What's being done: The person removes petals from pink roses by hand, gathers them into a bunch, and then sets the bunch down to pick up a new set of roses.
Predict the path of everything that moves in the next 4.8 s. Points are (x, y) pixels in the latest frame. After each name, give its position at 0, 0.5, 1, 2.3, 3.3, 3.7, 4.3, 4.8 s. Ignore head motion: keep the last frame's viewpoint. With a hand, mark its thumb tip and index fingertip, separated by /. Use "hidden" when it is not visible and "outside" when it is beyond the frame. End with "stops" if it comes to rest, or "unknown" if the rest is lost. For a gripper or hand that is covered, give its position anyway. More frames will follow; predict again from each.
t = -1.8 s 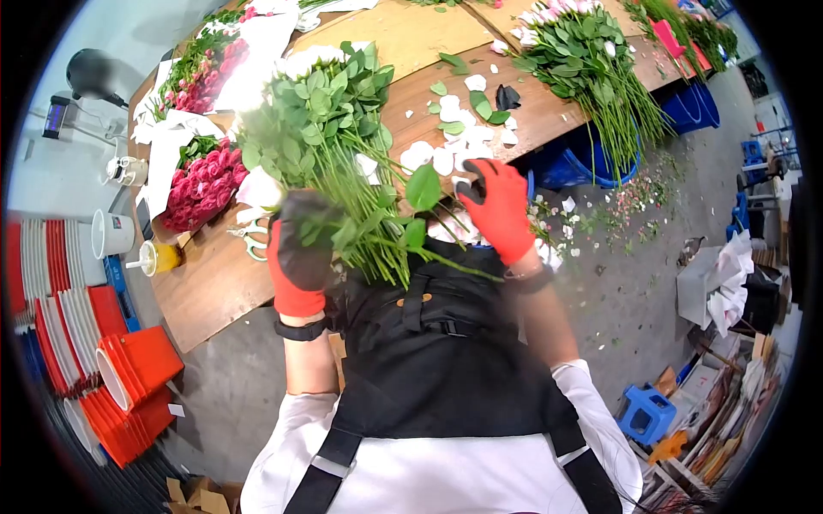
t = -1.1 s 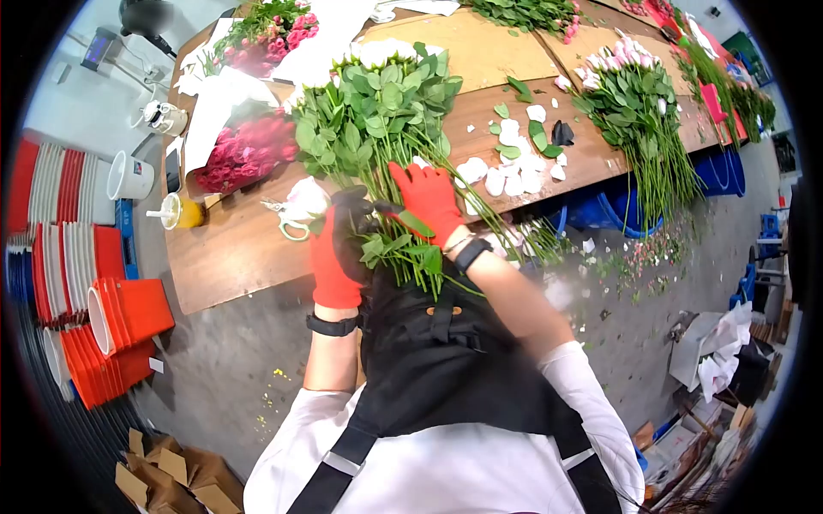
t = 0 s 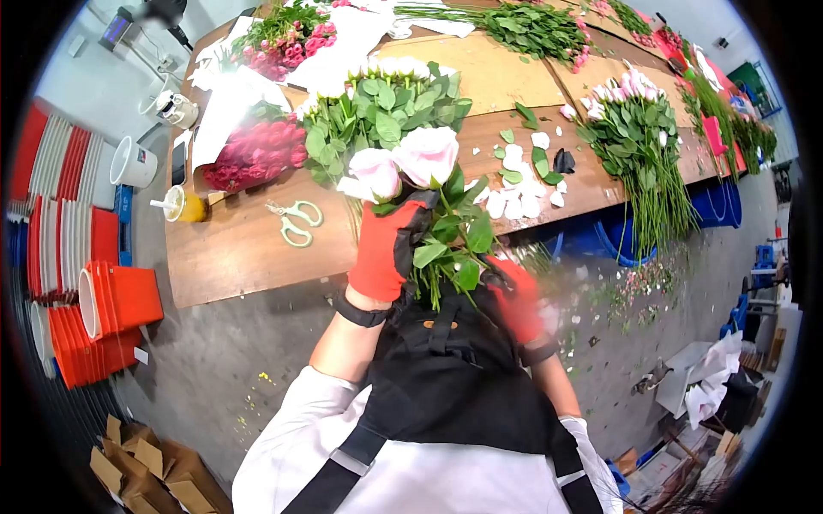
bunch of pale pink roses: (419, 197) (452, 210) (467, 206) (467, 219) (456, 211) (390, 205) (337, 232) (341, 209)
left hand: (418, 200)/(419, 182) (460, 221)/(445, 183) (466, 220)/(450, 183) (483, 231)/(457, 200) (458, 229)/(448, 196) (378, 200)/(401, 186) (329, 199)/(346, 191) (328, 178)/(346, 166)
right hand: (490, 284)/(490, 259) (516, 216)/(541, 179) (547, 211)/(564, 180) (518, 219)/(553, 189) (503, 233)/(526, 219) (512, 195)/(511, 174) (411, 187)/(426, 171) (460, 186)/(464, 166)

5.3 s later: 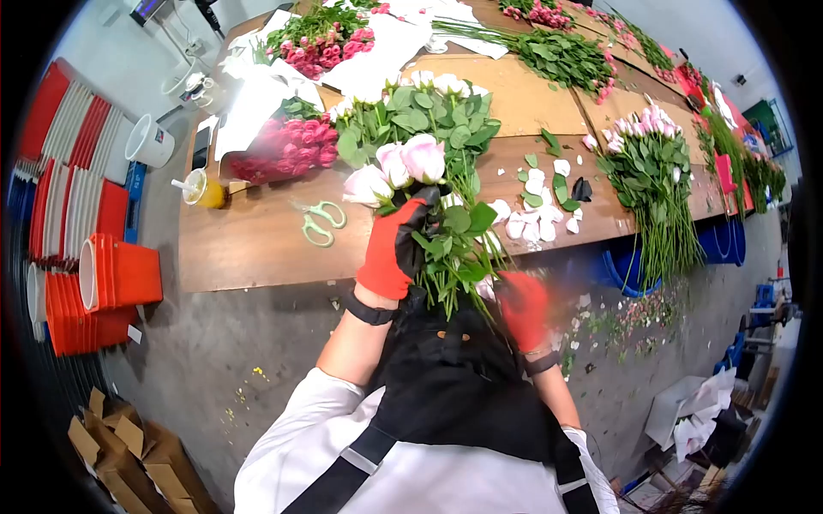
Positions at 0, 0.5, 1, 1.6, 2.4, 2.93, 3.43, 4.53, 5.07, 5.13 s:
bunch of pale pink roses: (422, 203) (464, 235) (472, 238) (473, 236) (468, 238) (467, 246) (434, 251) (398, 177) (439, 207) (448, 210)
left hand: (423, 207)/(428, 185) (477, 265)/(490, 240) (487, 260)/(490, 235) (479, 262)/(487, 239) (465, 238)/(489, 241) (462, 245)/(490, 243) (406, 236)/(425, 248) (394, 188)/(404, 172) (454, 237)/(465, 216) (464, 237)/(470, 210)
right hand: (499, 294)/(503, 272) (519, 256)/(548, 214) (517, 247)/(555, 224) (561, 266)/(576, 226) (596, 287)/(590, 250) (532, 231)/(543, 216) (528, 220)/(530, 211) (498, 276)/(504, 265) (510, 271)/(519, 246) (529, 261)/(541, 231)

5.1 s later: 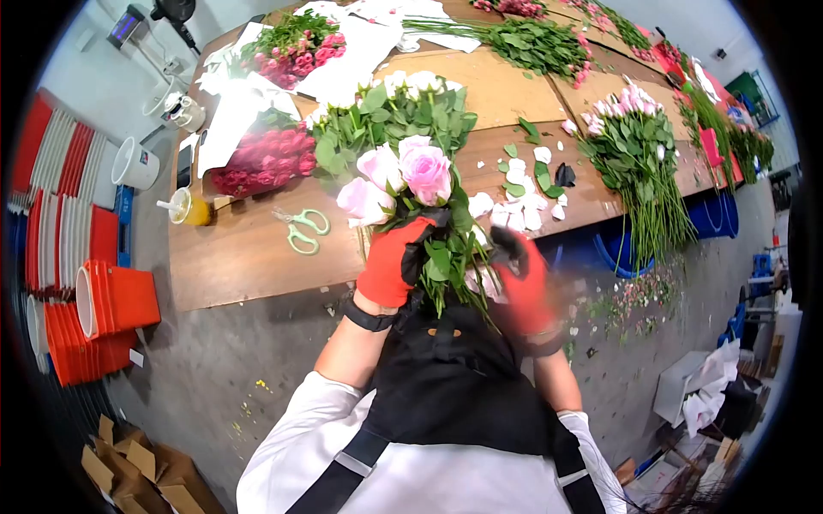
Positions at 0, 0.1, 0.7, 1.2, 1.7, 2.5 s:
bunch of pale pink roses: (414, 206) (422, 207) (456, 220) (485, 221) (483, 226) (467, 237)
left hand: (432, 233)/(441, 212) (441, 233)/(445, 206) (467, 244)/(470, 220) (491, 257)/(499, 237) (493, 271)/(501, 241) (484, 269)/(496, 243)
right hand: (494, 263)/(501, 237) (510, 252)/(519, 221) (506, 238)/(532, 208) (570, 218)/(557, 209) (569, 233)/(562, 211) (527, 246)/(542, 206)

